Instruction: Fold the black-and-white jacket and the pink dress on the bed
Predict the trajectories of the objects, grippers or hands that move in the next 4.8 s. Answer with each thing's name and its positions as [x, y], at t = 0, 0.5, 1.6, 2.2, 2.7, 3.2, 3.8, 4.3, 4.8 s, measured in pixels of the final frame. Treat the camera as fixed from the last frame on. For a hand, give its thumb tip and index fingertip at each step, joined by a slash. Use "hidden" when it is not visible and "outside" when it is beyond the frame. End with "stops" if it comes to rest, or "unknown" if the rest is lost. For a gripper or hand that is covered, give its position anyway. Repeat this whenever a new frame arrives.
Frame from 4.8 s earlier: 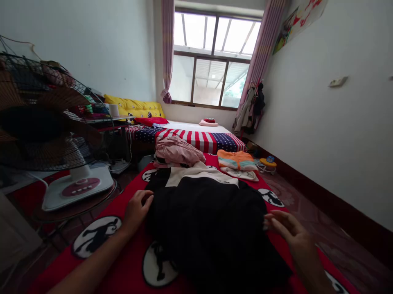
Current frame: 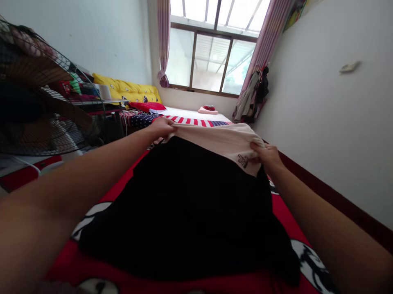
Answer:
black-and-white jacket: [196, 200] [204, 212] [204, 212] [204, 212] [204, 212] [204, 212] [204, 212] [204, 212] [199, 210]
left hand: [175, 125]/[172, 134] [193, 200]/[194, 185] unknown
right hand: [250, 144]/[250, 145] [230, 221]/[225, 201] [246, 212]/[249, 201] [246, 211]/[249, 201] unknown

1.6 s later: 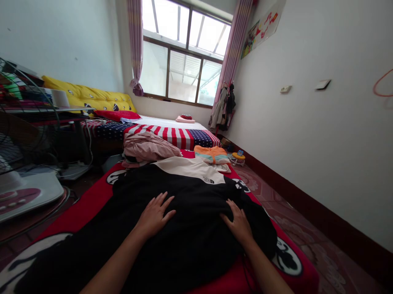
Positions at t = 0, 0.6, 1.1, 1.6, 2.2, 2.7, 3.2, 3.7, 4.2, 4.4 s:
black-and-white jacket: [181, 219] [181, 219] [181, 219] [181, 219] [181, 219] [181, 219] [175, 219] [177, 194] [176, 194] [171, 189]

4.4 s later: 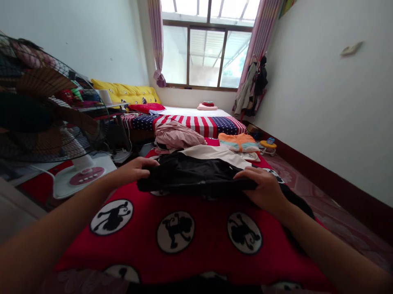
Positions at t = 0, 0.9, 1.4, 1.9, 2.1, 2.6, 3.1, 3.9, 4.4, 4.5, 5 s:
black-and-white jacket: [201, 173] [207, 199] [214, 210] [207, 205] [208, 202] [223, 197] [226, 202] [210, 155] [210, 174] [210, 177] [214, 171]
left hand: [151, 178]/[162, 175] [160, 219]/[169, 219] [154, 239]/[165, 240] [165, 174]/[160, 169] [172, 177]/[171, 166] [200, 220]/[210, 207] [173, 228]/[178, 193] [166, 112]/[166, 107] [192, 226]/[201, 206] [185, 213]/[196, 197] [159, 175]/[173, 171]
right hand: [239, 185]/[233, 182] [243, 212]/[237, 210] [284, 252]/[275, 250] [253, 180]/[250, 177] [247, 176]/[249, 172] [215, 162]/[208, 153] [216, 169]/[216, 166] [267, 125]/[275, 122] [270, 189]/[273, 191] [273, 200]/[275, 193] [304, 183]/[293, 175]

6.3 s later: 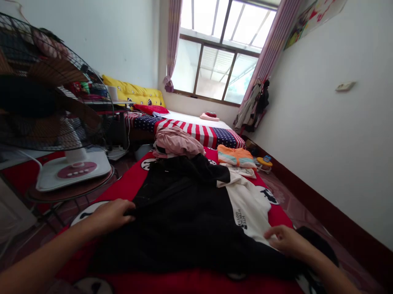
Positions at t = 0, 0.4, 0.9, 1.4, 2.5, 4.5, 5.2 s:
black-and-white jacket: [193, 220] [195, 215] [191, 212] [188, 209] [189, 218] hidden [200, 196]
left hand: [133, 215]/[136, 210] [186, 200]/[190, 188] [191, 176]/[192, 174] [155, 159]/[154, 159] [166, 160]/[169, 155] unknown
right hand: [272, 235]/[267, 231] [229, 203]/[227, 200] [228, 202]/[227, 201] [228, 201]/[227, 201] [227, 152]/[223, 158] [178, 213]/[176, 214] [180, 212]/[176, 214]

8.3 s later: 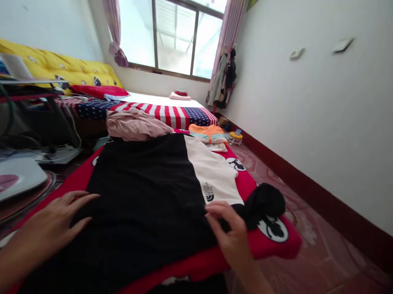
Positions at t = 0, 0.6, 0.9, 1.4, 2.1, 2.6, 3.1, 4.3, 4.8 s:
black-and-white jacket: [160, 192] [156, 189] [157, 195] [157, 194] [156, 196] [149, 204] [152, 204] [149, 204] [152, 202]
right hand: [210, 217]/[207, 210] [270, 203]/[280, 190] [286, 173]/[285, 169] [223, 175]/[223, 170] [228, 178]/[230, 174] [203, 224]/[204, 222] [233, 211]/[234, 206] [281, 167]/[285, 163] unknown

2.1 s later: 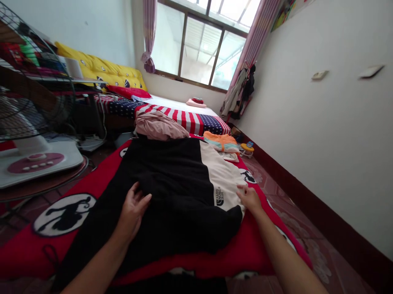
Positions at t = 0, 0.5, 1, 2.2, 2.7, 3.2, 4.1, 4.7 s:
black-and-white jacket: [172, 192] [169, 197] [171, 198] [171, 196] [170, 196] [170, 196] [174, 178] [176, 177]
left hand: [153, 194]/[141, 181] [139, 189]/[136, 182] [151, 195]/[144, 172] [130, 271]/[156, 242] [93, 279]/[141, 250] [89, 272]/[107, 258] [127, 166]/[127, 171] [152, 185]/[155, 185]
right hand: [240, 189]/[242, 185] [216, 225]/[216, 224] [245, 219]/[245, 215] [298, 184]/[302, 182] unknown

